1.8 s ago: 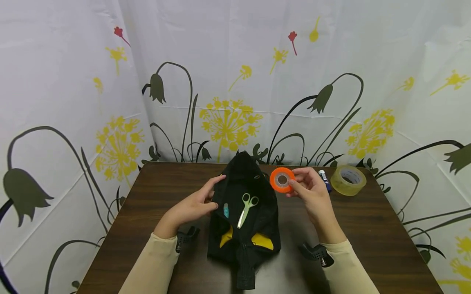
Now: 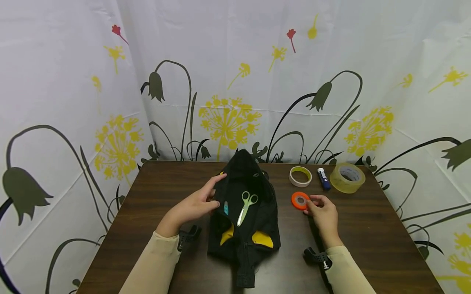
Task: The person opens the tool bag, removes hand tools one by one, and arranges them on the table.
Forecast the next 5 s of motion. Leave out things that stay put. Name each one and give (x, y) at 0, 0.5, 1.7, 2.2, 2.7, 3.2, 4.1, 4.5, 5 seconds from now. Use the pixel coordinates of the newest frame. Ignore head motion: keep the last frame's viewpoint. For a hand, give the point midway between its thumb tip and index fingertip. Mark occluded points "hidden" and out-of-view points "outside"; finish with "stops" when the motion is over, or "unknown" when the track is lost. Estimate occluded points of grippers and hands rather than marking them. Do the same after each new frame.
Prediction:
teal utility knife: (226, 208) (226, 208) (226, 208) (226, 208) (226, 208) (226, 210) (231, 204) (237, 196) (285, 187)
right hand: (297, 198) (299, 199) (226, 173) (221, 191) (216, 200) (219, 206) (224, 192) (232, 175) (282, 161)

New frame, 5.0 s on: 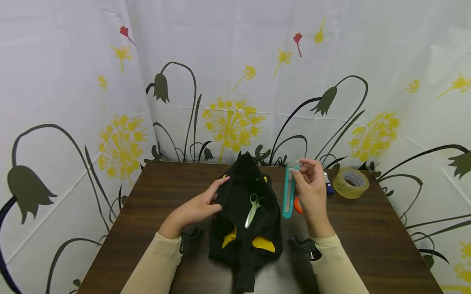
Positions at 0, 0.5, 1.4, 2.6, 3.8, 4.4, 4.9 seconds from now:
teal utility knife: (289, 191) (327, 205) (325, 215) (330, 216) stops
right hand: (286, 165) (319, 184) (319, 200) (323, 201) (234, 176) (230, 186) (241, 188)

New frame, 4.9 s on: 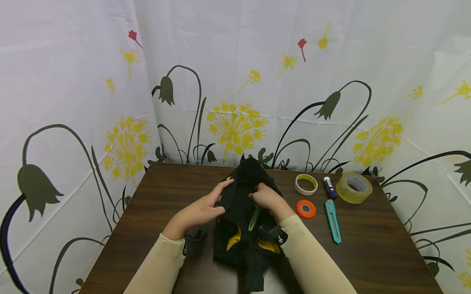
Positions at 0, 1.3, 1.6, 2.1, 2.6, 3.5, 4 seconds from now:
light green scissors: (255, 215) hidden (249, 221) (247, 203) (261, 195) (346, 206) (358, 226)
right hand: (243, 191) (241, 209) (236, 205) (242, 194) (262, 186) (349, 210) (355, 232)

